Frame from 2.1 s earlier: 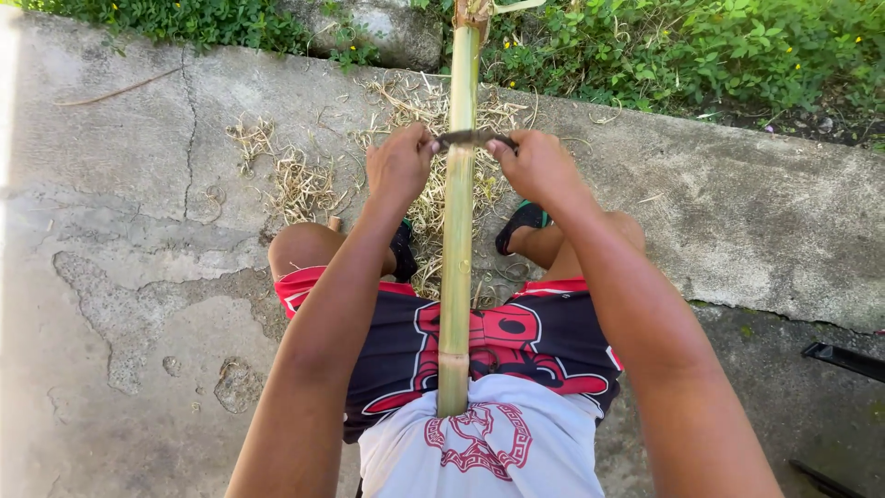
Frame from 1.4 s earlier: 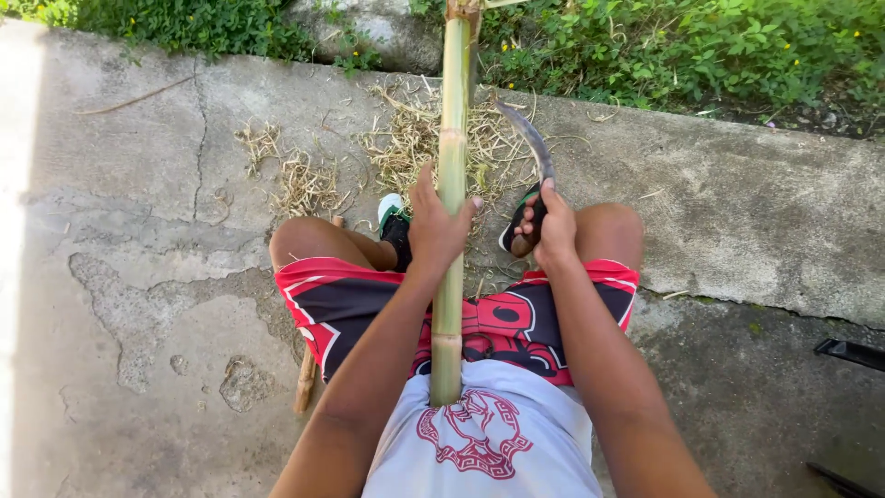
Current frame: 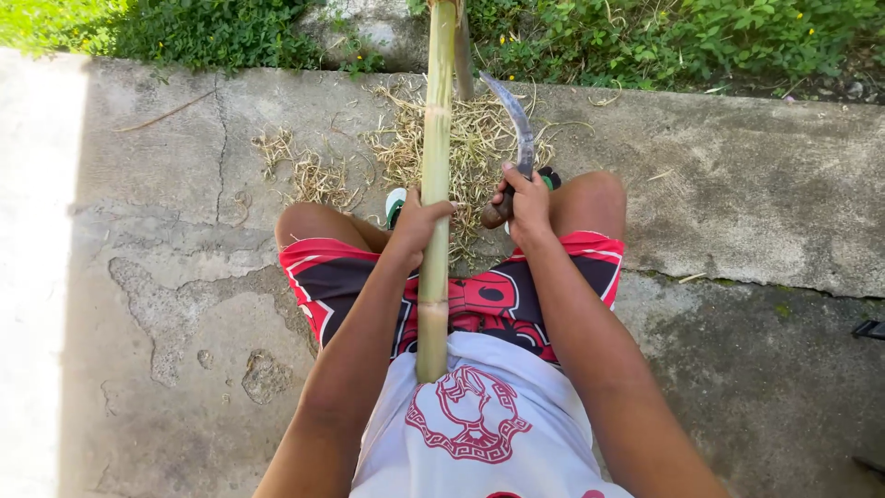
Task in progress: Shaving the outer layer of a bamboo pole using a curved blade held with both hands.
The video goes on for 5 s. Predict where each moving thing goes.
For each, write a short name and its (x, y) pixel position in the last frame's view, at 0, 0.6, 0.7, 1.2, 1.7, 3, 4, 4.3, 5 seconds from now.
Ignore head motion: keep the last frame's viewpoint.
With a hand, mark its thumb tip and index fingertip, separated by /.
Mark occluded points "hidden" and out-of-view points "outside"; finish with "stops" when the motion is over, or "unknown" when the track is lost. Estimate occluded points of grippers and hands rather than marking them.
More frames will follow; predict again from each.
curved sickle blade: (526, 144) (495, 127) (465, 138) (425, 49) outside (437, 171) (442, 121) (440, 200) (440, 94)
left hand: (457, 204)/(431, 183) (449, 200)/(439, 193) (438, 194)/(416, 178) (391, 59)/(382, 40) (386, 3)/(384, 10) (396, 162)/(391, 169) (402, 114)/(394, 120) (402, 189)/(391, 195) (408, 86)/(394, 82)
right hand: (507, 164)/(509, 172) (512, 146)/(501, 173) (488, 144)/(485, 172) (432, 49)/(450, 76) outside/(444, 11) (447, 175)/(463, 189) (448, 129)/(466, 144) (457, 200)/(474, 218) (450, 102)/(459, 128)

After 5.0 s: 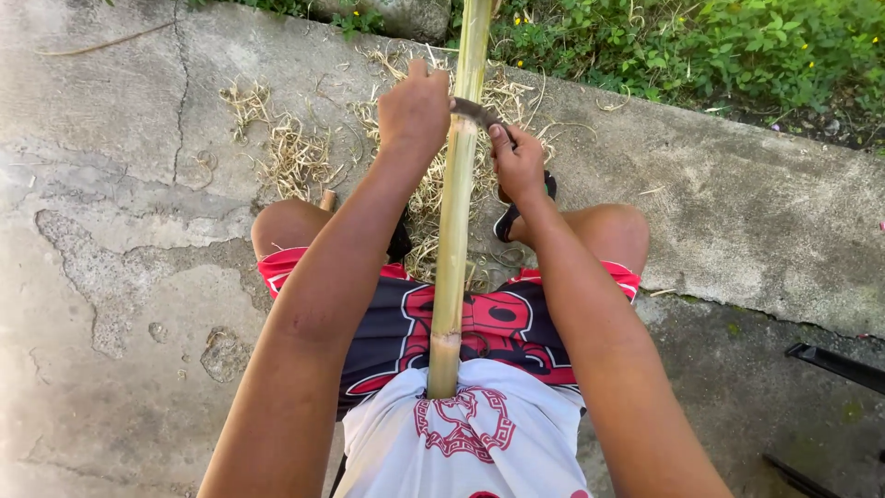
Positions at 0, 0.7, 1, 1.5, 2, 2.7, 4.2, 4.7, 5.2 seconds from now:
curved sickle blade: (485, 118) (487, 203) (488, 117) (474, 228) (481, 113) (466, 219) (470, 112) (467, 203) (484, 53)
left hand: (452, 104)/(436, 96) (444, 205)/(430, 199) (450, 104)/(436, 104) (433, 213)/(425, 217) (437, 108)/(430, 112) (428, 215)/(423, 219) (446, 115)/(444, 114) (437, 210)/(430, 214) (443, 60)/(431, 71)
right hand: (493, 129)/(494, 155) (493, 211)/(498, 224) (494, 127)/(501, 148) (492, 221)/(498, 227) (486, 118)/(504, 132) (476, 220)/(494, 227) (467, 124)/(486, 123) (471, 205)/(487, 207) (492, 57)/(511, 79)

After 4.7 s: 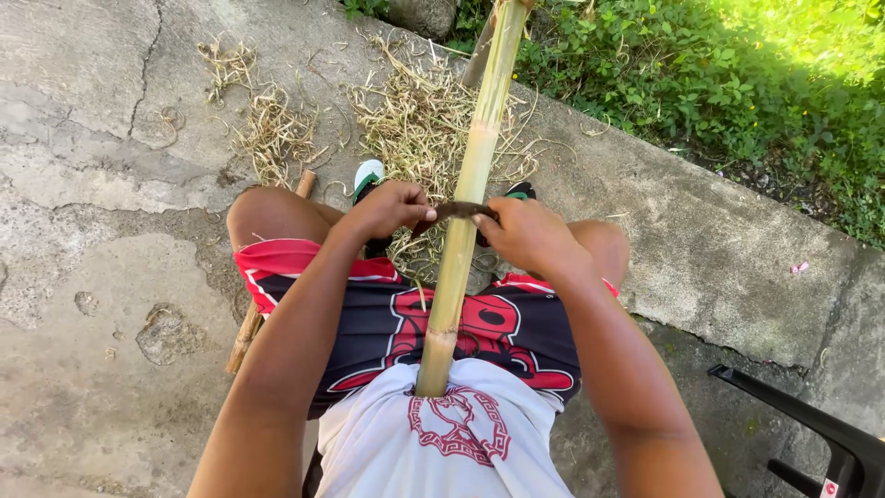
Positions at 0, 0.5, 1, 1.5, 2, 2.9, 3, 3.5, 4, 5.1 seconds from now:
curved sickle blade: (470, 209) (504, 66) outside (495, 99) (487, 149) (504, 65) (504, 89) (482, 186) (510, 21) (468, 251)
left hand: (435, 210)/(426, 214) (463, 63)/(448, 71) (466, 4)/(456, 7) (454, 92)/(439, 99) (447, 144)/(436, 145) (466, 53)/(453, 65) (464, 76)/(452, 84) (438, 172)/(431, 172) (468, 13)/(458, 12) (425, 232)/(416, 234)
right hand: (481, 211)/(493, 215) (514, 71)/(526, 95) outside/(533, 14) (501, 105)/(516, 126) (501, 152)/(514, 170) (514, 70)/(530, 91) (513, 96)/(527, 116) (497, 188)/(508, 203) (520, 34)/(531, 57) (485, 251)/(494, 261)

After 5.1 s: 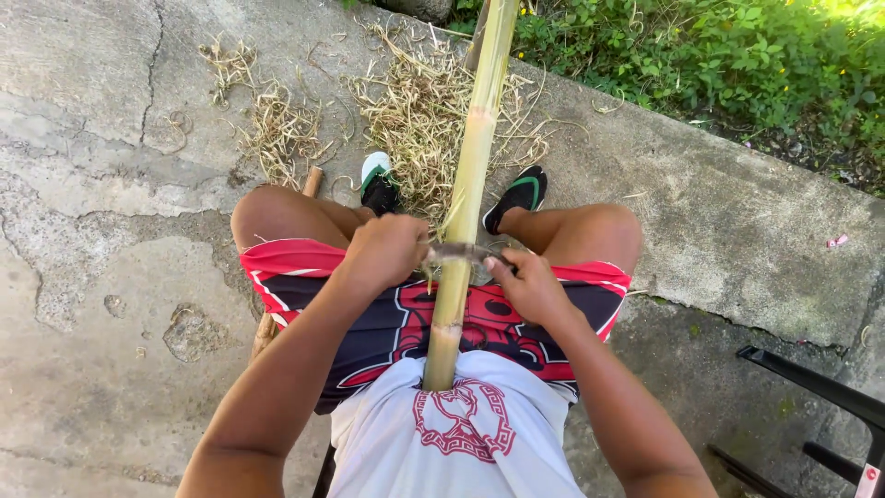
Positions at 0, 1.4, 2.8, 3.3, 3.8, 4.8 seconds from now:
curved sickle blade: (474, 253) (494, 199) (589, 127) (535, 72) outside (487, 166)
left hand: (430, 236)/(421, 239) (444, 188)/(433, 193) (480, 239)/(446, 194) (478, 215)/(438, 170) outside (451, 169)/(458, 147)
right hand: (492, 253)/(502, 262) (502, 206)/(517, 222) (603, 164)/(573, 182) (558, 86)/(548, 121) outside/(536, 30) (501, 170)/(511, 186)

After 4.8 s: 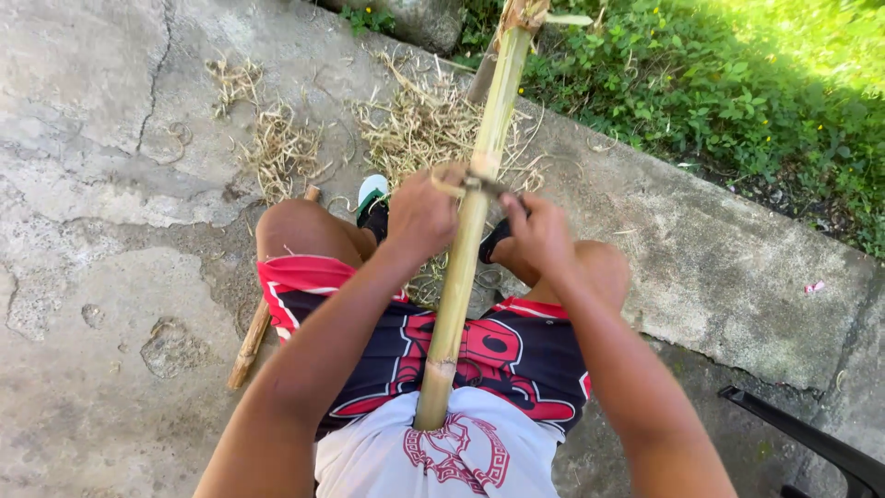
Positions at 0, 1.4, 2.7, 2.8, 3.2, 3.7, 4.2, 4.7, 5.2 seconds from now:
curved sickle blade: (494, 188) (499, 124) (495, 109) (486, 147) (502, 143) (523, 32) (519, 100) (479, 235) (512, 82)
left hand: (459, 190)/(466, 168) (450, 143)/(456, 101) (447, 120)/(453, 73) (446, 162)/(445, 116) (465, 158)/(457, 99) (489, 23)/outside (482, 107)/(476, 60) (460, 250)/(436, 200) (474, 69)/(459, 58)
right hand: (507, 193)/(516, 208) (507, 131)/(524, 150) (505, 118)/(520, 137) (498, 161)/(508, 178) (509, 151)/(516, 170) (535, 39)/(541, 67) (526, 107)/(537, 129) (490, 233)/(493, 244) (524, 87)/(528, 111)

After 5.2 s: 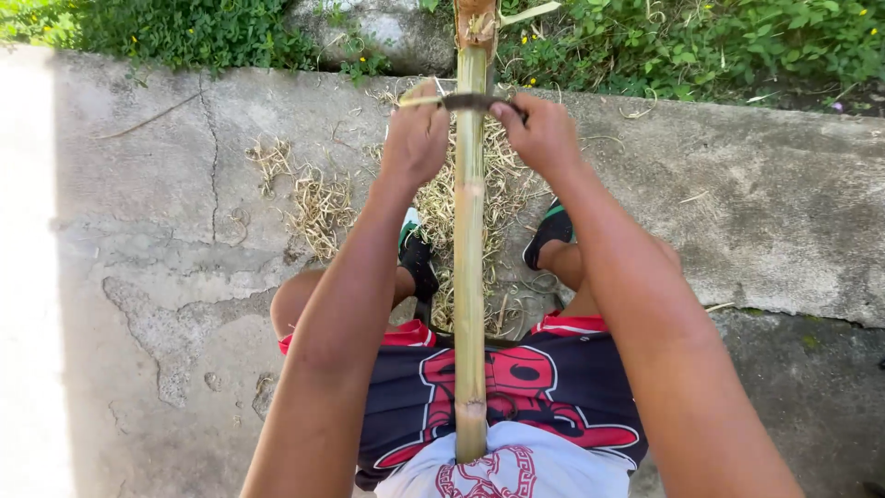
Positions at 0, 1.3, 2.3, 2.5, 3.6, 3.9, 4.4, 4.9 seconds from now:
curved sickle blade: (484, 102) (490, 190) (501, 113) (499, 145) (507, 232) (498, 308) (501, 252) (520, 249)
left hand: (438, 108)/(429, 96) (457, 201)/(432, 166) (460, 134)/(447, 85) (459, 171)/(449, 120) (480, 262)/(461, 200) (478, 350)/(443, 289) (509, 339)/(472, 301) (487, 319)/(486, 316)
right hand: (495, 106)/(511, 124) (501, 193)/(512, 211) (507, 119)/(525, 138) (506, 151)/(522, 165) (514, 239)/(521, 248) (508, 309)/(521, 312) (519, 265)/(520, 279) (544, 270)/(538, 286)

